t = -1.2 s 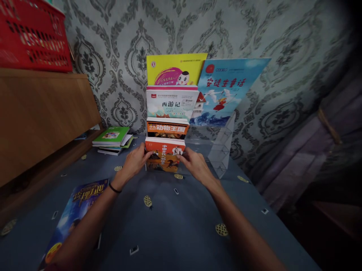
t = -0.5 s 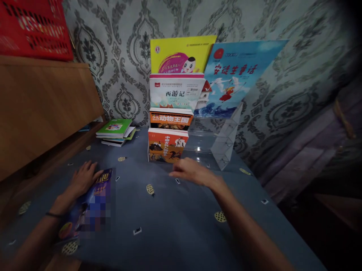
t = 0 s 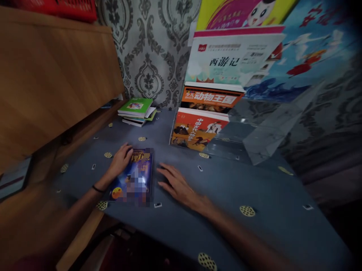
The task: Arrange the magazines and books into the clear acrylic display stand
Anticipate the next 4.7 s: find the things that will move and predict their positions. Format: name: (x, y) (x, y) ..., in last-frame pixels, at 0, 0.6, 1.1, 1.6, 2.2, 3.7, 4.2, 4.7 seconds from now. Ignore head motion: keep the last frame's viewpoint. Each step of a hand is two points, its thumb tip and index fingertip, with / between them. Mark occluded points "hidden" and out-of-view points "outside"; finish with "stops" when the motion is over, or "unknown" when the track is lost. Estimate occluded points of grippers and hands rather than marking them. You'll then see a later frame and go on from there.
dark blue illustrated book with gold title: (133, 176) (152, 177) (153, 177) (153, 176) (152, 182) (152, 177) (153, 172) (154, 177)
left hand: (133, 149)/(135, 147) (141, 136)/(144, 139) (143, 136)/(147, 139) (145, 136)/(149, 140) (161, 156)/(164, 156) (175, 162)/(176, 157) (173, 163)/(178, 157) (172, 160)/(177, 157)
right hand: (160, 183)/(155, 170) (144, 170)/(142, 161) (141, 165)/(140, 152) (148, 164)/(147, 153) (172, 165)/(170, 159) (179, 166)/(176, 161) unknown

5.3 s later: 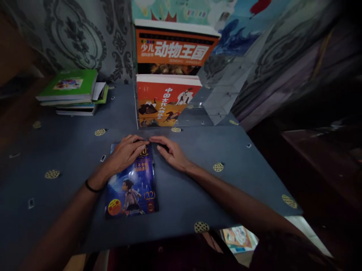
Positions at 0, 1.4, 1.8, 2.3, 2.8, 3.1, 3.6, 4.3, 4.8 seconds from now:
dark blue illustrated book with gold title: (132, 178) (134, 156) (136, 157) (139, 157) (141, 158) (139, 169) (133, 183) stops
left hand: (145, 146)/(150, 144) (149, 157)/(157, 153) unknown

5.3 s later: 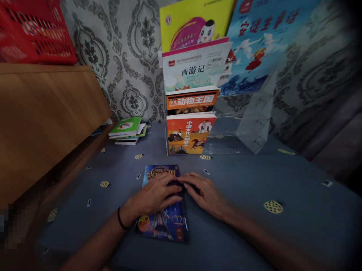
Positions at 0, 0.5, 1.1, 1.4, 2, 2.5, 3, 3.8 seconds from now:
dark blue illustrated book with gold title: (162, 200) (163, 200) (163, 200) (163, 202) (159, 203) (157, 207) stops
left hand: (182, 199)/(183, 192) (183, 205)/(184, 196) (180, 212)/(183, 198) (182, 213)/(184, 200) (178, 219)/(181, 204) (178, 230)/(182, 214) (181, 249)/(184, 228) (176, 262)/(186, 247)
right hand: (185, 183)/(173, 180) (185, 185)/(175, 184) (184, 186)/(176, 185) (183, 189)/(175, 187) (184, 204)/(174, 197) (183, 208)/(175, 201) (183, 209)/(176, 203) (186, 237)/(175, 217)

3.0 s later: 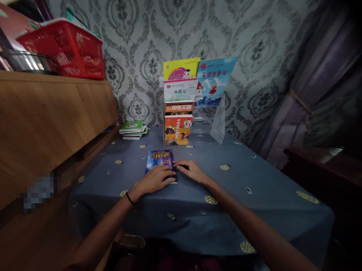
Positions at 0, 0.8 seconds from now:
left hand: (175, 181)/(177, 176) (172, 190)/(178, 183)
right hand: (176, 166)/(172, 166) (178, 180)/(171, 172)

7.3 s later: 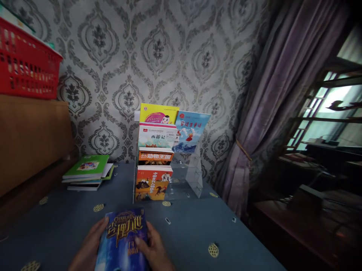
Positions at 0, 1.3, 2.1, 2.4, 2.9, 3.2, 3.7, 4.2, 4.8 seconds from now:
dark blue illustrated book with gold title: (123, 252) outside outside outside (115, 270) (117, 266) (118, 267) (116, 269) (121, 263)
right hand: (136, 239)/(137, 219) outside outside outside outside outside outside/(81, 256) (129, 261)/(123, 240) (155, 227)/(148, 219)

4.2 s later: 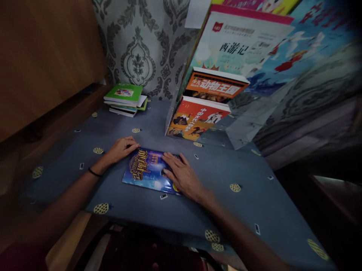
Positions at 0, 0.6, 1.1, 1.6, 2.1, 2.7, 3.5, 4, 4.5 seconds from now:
dark blue illustrated book with gold title: (154, 171) (158, 169) (159, 169) (159, 170) (154, 171) (152, 168) (170, 158) (166, 154) (163, 155)
left hand: (139, 145)/(138, 152) (161, 158)/(164, 154) (183, 168)/(184, 162) (181, 204)/(187, 195) (142, 187)/(140, 185) (139, 156)/(136, 149) (154, 133)/(149, 130) (168, 159)/(163, 152) (169, 155)/(164, 154)
right hand: (164, 170)/(159, 157) (191, 157)/(182, 150) (194, 156)/(183, 150) (190, 160)/(180, 154) (181, 166)/(175, 161) (160, 166)/(162, 151) (194, 151)/(184, 140) (179, 165)/(181, 150) (178, 166)/(174, 154)

